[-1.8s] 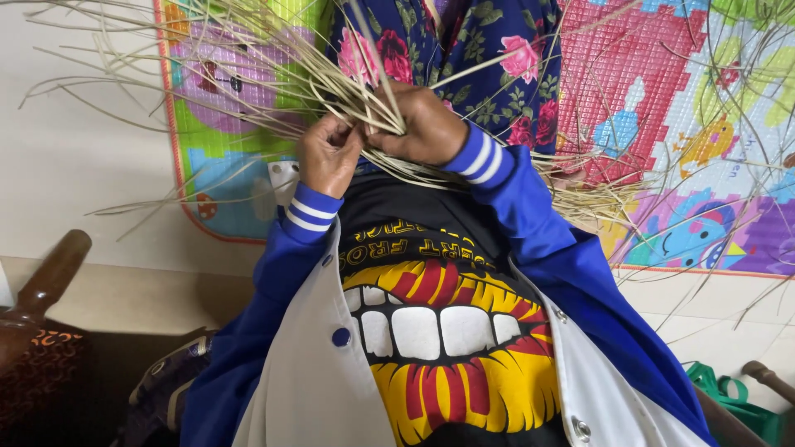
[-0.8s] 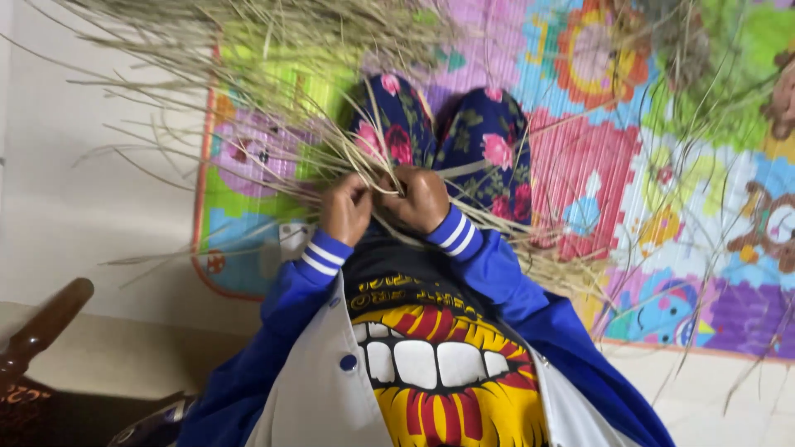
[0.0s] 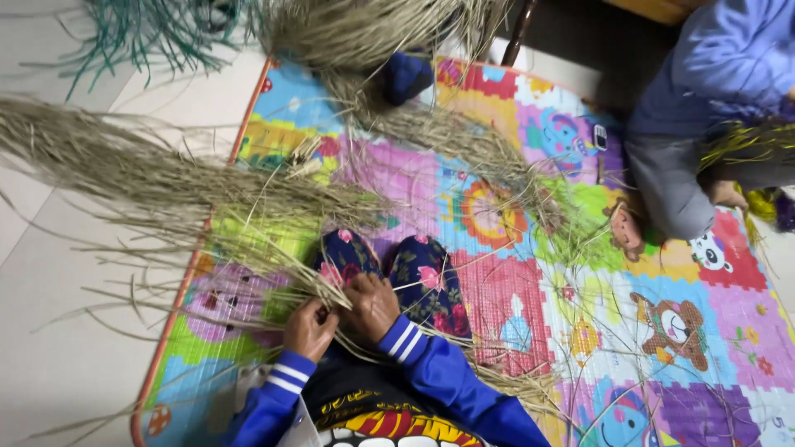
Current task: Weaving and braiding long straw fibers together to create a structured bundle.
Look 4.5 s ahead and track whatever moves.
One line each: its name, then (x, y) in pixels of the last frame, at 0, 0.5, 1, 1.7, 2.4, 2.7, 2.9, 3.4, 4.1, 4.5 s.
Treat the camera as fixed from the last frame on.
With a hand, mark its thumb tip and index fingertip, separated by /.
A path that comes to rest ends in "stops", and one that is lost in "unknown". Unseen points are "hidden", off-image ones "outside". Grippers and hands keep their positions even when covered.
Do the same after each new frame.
partly woven straw bundle: (338, 310) (337, 313) (314, 306) (313, 295) (321, 309) (322, 306) (321, 306) (325, 309) (359, 313) (360, 325)
left hand: (335, 310)/(329, 315) (328, 309)/(326, 304) (323, 309)/(316, 324) (323, 307)/(317, 313) (138, 277)/(142, 285) (221, 314)/(243, 321) (297, 317)/(296, 324) (324, 317)/(312, 340) (350, 326)/(346, 322) (338, 304)/(340, 302)
right hand: (340, 308)/(348, 295) (346, 309)/(344, 292) (377, 324)/(386, 320) (324, 340)/(330, 309) (342, 333)/(348, 340) (342, 335)/(346, 341) (341, 337)/(343, 342) (336, 346)/(341, 343) (374, 300)/(389, 272) (364, 306)/(374, 321)

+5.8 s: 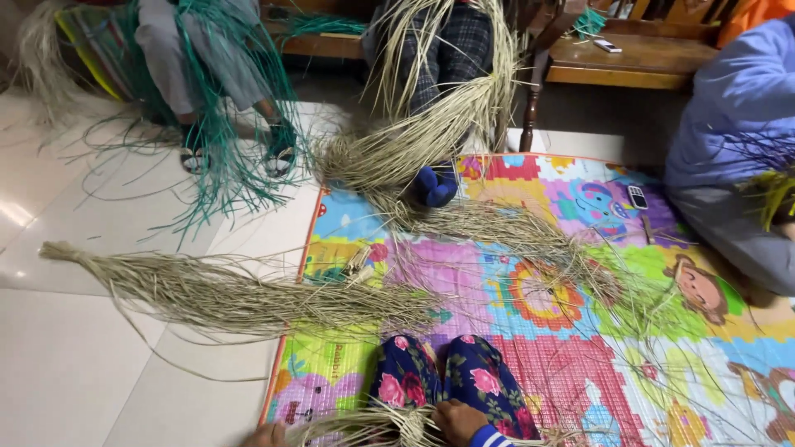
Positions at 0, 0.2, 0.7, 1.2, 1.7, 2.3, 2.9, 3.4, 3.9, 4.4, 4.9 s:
partly woven straw bundle: (410, 425) (405, 433) (394, 428) stops
left hand: (285, 412)/(282, 408) (313, 387)/(307, 374) (419, 377)/(407, 364) (394, 421)/(392, 376) (386, 424)/(386, 375) (375, 415)/(388, 373) stops
right hand: (433, 414)/(438, 409) (432, 410)/(436, 400) (507, 405)/(520, 404) (507, 407)/(519, 408) (505, 392)/(516, 404) (441, 339)/(435, 338) (424, 335)/(425, 332) (424, 330)/(421, 324) (418, 332)/(418, 327) stops

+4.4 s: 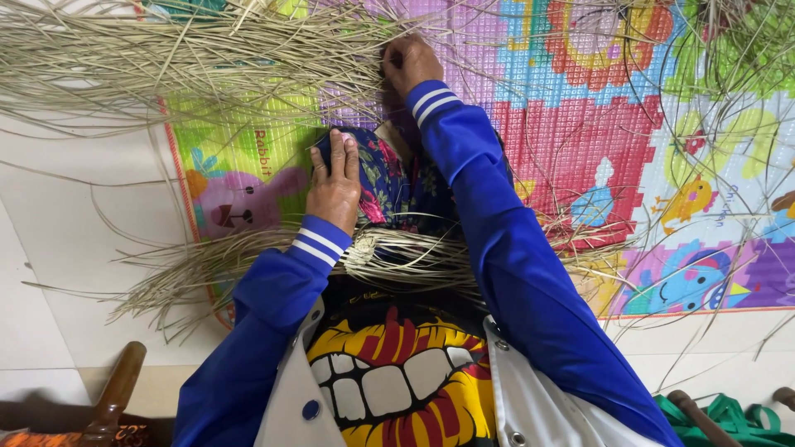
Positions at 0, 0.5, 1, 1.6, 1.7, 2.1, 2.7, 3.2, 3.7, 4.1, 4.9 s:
single straw strand: hidden (386, 47) (382, 73) (372, 133) (370, 145) (361, 200) (358, 200) (358, 195) (330, 194) (340, 199) (444, 202)
left hand: (336, 188)/(349, 139) (341, 188)/(350, 141) (341, 188)/(351, 136) (333, 203)/(321, 175) (348, 219)/(336, 188) (357, 213)/(353, 192) (339, 209)/(343, 207) (334, 204)/(331, 208) (290, 178)/(292, 192) (131, 168)/(52, 171) (342, 228)/(341, 223)
right hand: (393, 62)/(391, 60) (390, 63)/(384, 51) (392, 74)/(399, 78) outside (655, 140)/(655, 121) (366, 212)/(356, 199) (370, 196)/(371, 197) (379, 191)/(377, 190) (357, 210)/(356, 207) (370, 202)/(367, 198) outside

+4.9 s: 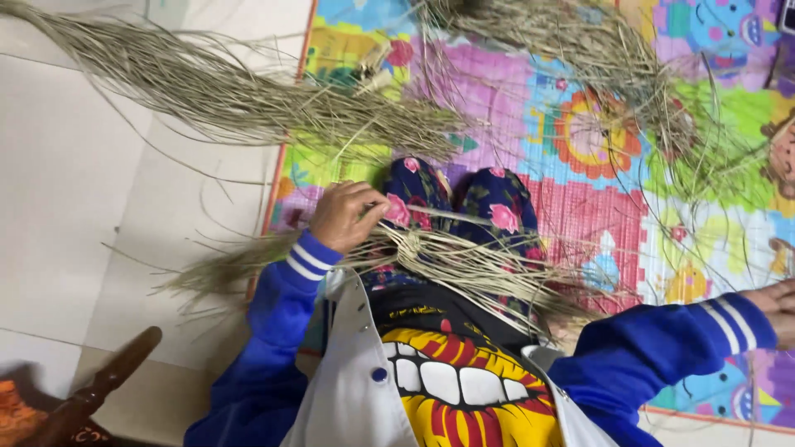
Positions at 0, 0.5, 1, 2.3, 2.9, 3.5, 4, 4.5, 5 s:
single straw strand: (466, 219) (456, 186) (450, 201) (432, 200) (432, 162) (440, 183) (383, 161) (394, 213) (423, 223)
left hand: (392, 209)/(390, 207) (449, 191)/(443, 191) (431, 206)/(439, 208) (103, 199)/(94, 160) (420, 190)/(428, 191) (411, 203)/(428, 210) (177, 185)/(192, 177) (180, 184)/(180, 151) (401, 224)/(404, 221)
right hand: (793, 263)/(790, 273) (458, 196)/(453, 183) (464, 199)/(457, 197) (612, 235)/(604, 241) (431, 190)/(432, 171) (463, 166)/(457, 159) (620, 156)/(616, 155) (614, 196)/(615, 189) (436, 235)/(434, 227)

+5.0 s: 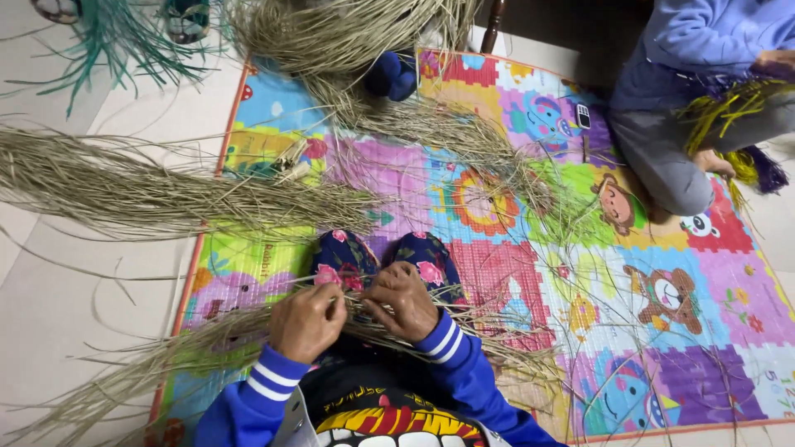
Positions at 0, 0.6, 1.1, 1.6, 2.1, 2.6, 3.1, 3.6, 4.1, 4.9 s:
single straw strand: (353, 294) (275, 293) (332, 330) (360, 403) (351, 370) (372, 321) (333, 301) (339, 358) (392, 381) (421, 289)
left hand: (333, 299)/(336, 296) (66, 317)/(60, 316) unknown
right hand: (365, 302)/(362, 295) (430, 286)/(431, 287) (626, 279)/(621, 269) (589, 277)/(579, 275) (467, 203)/(428, 209) (403, 225)/(359, 230) (453, 223)/(414, 210) (371, 270)/(348, 238) (349, 273)/(323, 255) (329, 293)/(313, 291)

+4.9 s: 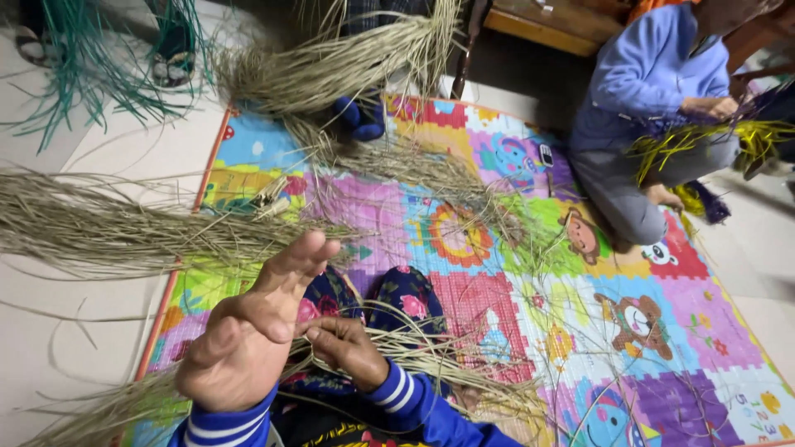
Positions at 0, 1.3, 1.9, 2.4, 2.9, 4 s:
single straw strand: (404, 325) (310, 328) (406, 354) (398, 350) (392, 345) (272, 366)
left hand: (245, 330)/(291, 340) (345, 321)/(346, 313) (332, 323)/(327, 324) (278, 307)/(278, 308) (297, 292)/(304, 293) (305, 290)/(333, 311)
right hand: (313, 330)/(297, 329) (324, 322)/(315, 329) (344, 320)/(337, 305) (366, 303)/(364, 299) (371, 284)/(377, 279) (341, 296)/(332, 288)

